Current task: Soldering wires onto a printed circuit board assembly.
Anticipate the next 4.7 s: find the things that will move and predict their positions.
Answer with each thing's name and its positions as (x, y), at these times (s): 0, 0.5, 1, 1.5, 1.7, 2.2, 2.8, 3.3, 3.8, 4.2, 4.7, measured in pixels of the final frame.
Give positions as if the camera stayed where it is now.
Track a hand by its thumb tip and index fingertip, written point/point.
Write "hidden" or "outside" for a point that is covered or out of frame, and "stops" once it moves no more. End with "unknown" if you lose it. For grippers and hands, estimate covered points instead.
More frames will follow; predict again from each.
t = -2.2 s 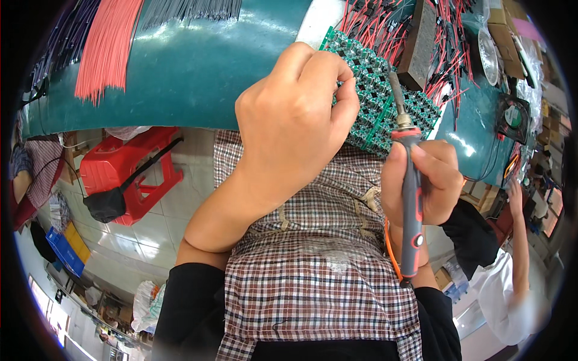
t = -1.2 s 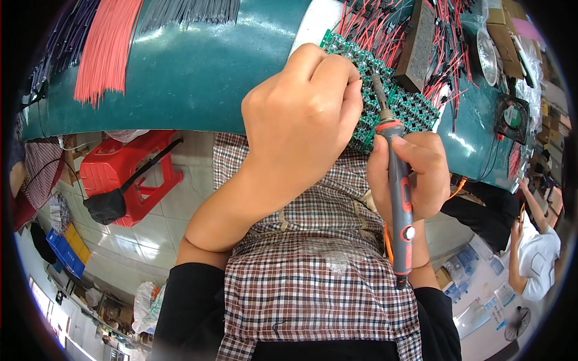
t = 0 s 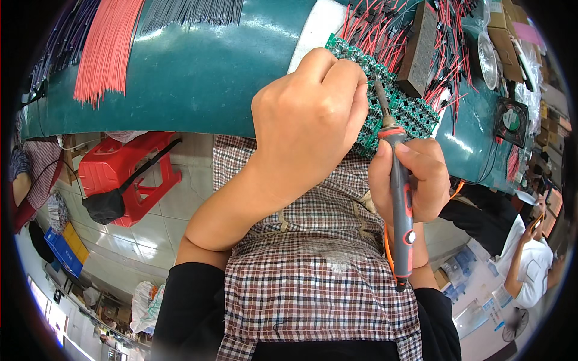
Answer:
gray and red soldering iron: (400, 180) (416, 184) (414, 172) (413, 170) (414, 168) (418, 181) (421, 181) (416, 169) (409, 171) (410, 171) (403, 165)
left hand: (352, 87)/(353, 84) (340, 87)/(342, 85) (333, 74)/(334, 71) (352, 103)/(345, 99) (348, 98)/(343, 93) (352, 109)/(347, 107) (357, 98)/(357, 95) (358, 92)/(356, 91) (358, 91)/(357, 89) (344, 86)/(341, 84) (346, 82)/(345, 80)
right hand: (375, 144)/(399, 148) (389, 156)/(420, 165) (387, 145)/(414, 154) (399, 138)/(413, 149) (402, 135)/(415, 145) (402, 151)/(419, 157) (399, 155)/(423, 164) (392, 144)/(417, 150) (386, 146)/(410, 149) (384, 145)/(413, 149) (375, 138)/(402, 141)

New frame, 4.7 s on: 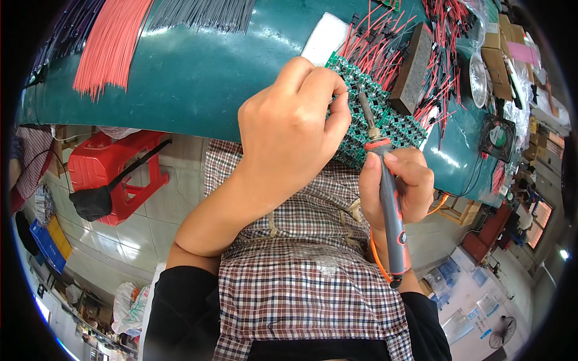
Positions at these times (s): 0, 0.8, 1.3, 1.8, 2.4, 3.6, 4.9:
gray and red soldering iron: (387, 182) (397, 191) (381, 180) (370, 176) (376, 177) (365, 171) (368, 190)
thin silver solder wire: (352, 88) (345, 82) (340, 78) hidden hidden (327, 70) (318, 88)
left hand: (335, 97)/(334, 95) (325, 94)/(323, 92) (325, 92)/(321, 89) (324, 91)/(320, 88) (329, 91)/(325, 91) (311, 78)/(309, 76) (304, 97)/(301, 94)
right hand: (360, 154)/(387, 159) (370, 159)/(401, 168) (353, 148)/(382, 150) (344, 147)/(368, 148) (349, 142)/(375, 148) (336, 140)/(360, 139) (340, 159)/(367, 164)

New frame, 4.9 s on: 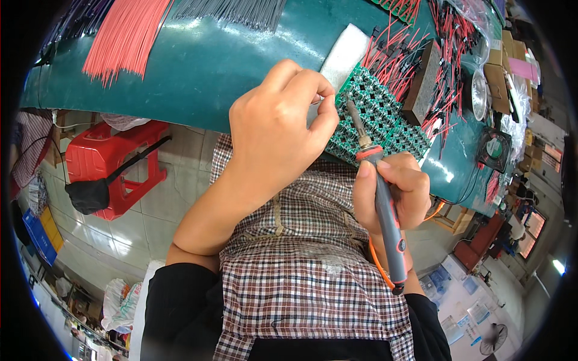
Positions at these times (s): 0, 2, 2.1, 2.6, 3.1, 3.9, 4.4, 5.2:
gray and red soldering iron: (381, 191) (386, 198) (385, 198) (377, 192) (391, 198) (389, 199) (384, 195) (400, 205)
thin silver solder wire: (339, 94) hidden hidden (353, 103) hidden hidden hidden hidden
left hand: (324, 101)/(322, 98) (334, 111)/(333, 110) (334, 110)/(334, 108) (340, 106)/(339, 104) (334, 111)/(336, 109) (344, 117)/(348, 113) (347, 116)/(347, 113) (352, 125)/(355, 122)
right hand: (356, 162)/(382, 167) (365, 171)/(391, 177) (364, 169)/(390, 175) (354, 165)/(378, 169) (366, 174)/(395, 181) (365, 171)/(391, 178) (361, 169)/(385, 171) (383, 180)/(404, 189)

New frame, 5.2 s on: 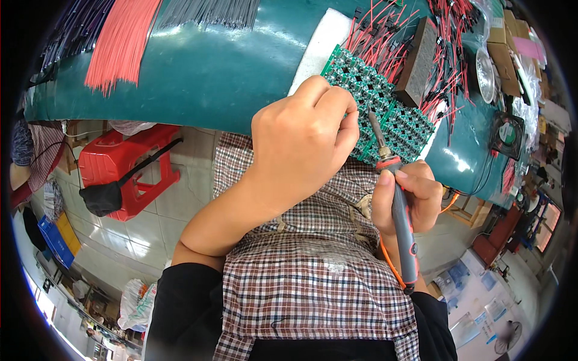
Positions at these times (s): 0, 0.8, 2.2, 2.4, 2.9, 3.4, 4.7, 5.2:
gray and red soldering iron: (398, 197) (379, 190) (387, 209) (383, 206) (371, 201) (375, 204) (393, 205) (374, 202)
left hand: (342, 115)/(343, 111) (327, 112)/(328, 110) (327, 129)/(325, 130) (324, 127)/(322, 128) (325, 119)/(324, 117) (325, 124)/(325, 122) unknown
right hand: (379, 170)/(401, 178) (356, 160)/(378, 166) (364, 185)/(389, 192) (359, 183)/(384, 189) (347, 175)/(371, 182) (351, 179)/(376, 185) (379, 182)/(398, 189) (352, 174)/(374, 184)

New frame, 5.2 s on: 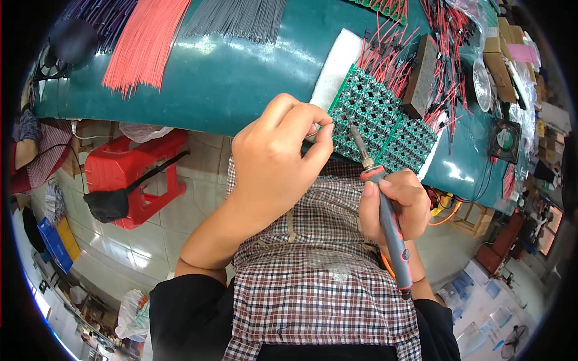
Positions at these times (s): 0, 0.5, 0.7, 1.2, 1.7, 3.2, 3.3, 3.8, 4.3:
gray and red soldering iron: (384, 206) (374, 202) (369, 203) (364, 200) (378, 205) (393, 211) (389, 209) (382, 200) (376, 199)
thin silver solder wire: (338, 122) (340, 121) (341, 120) (342, 121) (332, 114) (327, 115) (326, 117) (327, 120) hidden
left hand: (321, 126)/(323, 120) (324, 124)/(324, 122) (326, 125)/(326, 122) (329, 126)/(327, 122) (317, 118)/(317, 116) (314, 121)/(311, 120) stops
right hand: (362, 181)/(384, 188) (350, 179)/(372, 183) (348, 180)/(368, 182) (344, 175)/(362, 173) (355, 181)/(380, 188) (372, 188)/(399, 192) (368, 185)/(392, 189) (359, 173)/(382, 179) (354, 172)/(376, 174)

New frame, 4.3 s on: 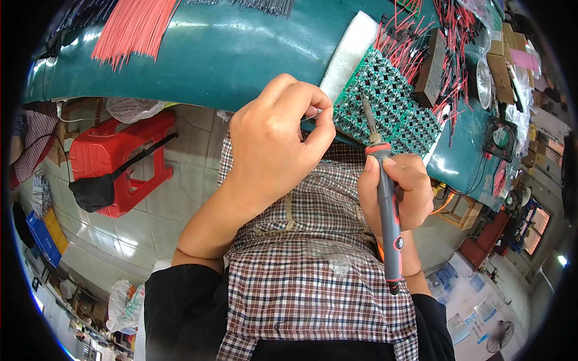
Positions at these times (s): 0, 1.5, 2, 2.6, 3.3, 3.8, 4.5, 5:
gray and red soldering iron: (386, 188) (364, 194) (369, 192) (386, 202) (373, 196) (392, 210) (382, 203) (381, 202)
thin silver solder wire: hidden (338, 105) (337, 106) (344, 111) (352, 116) (356, 119) (361, 124) hidden
right hand: (362, 159)/(387, 162) (341, 169)/(363, 173) (343, 169)/(367, 169) (364, 178)/(387, 183) (350, 173)/(372, 176) (371, 188)/(396, 194) (362, 178)/(385, 185) (358, 176)/(383, 181)

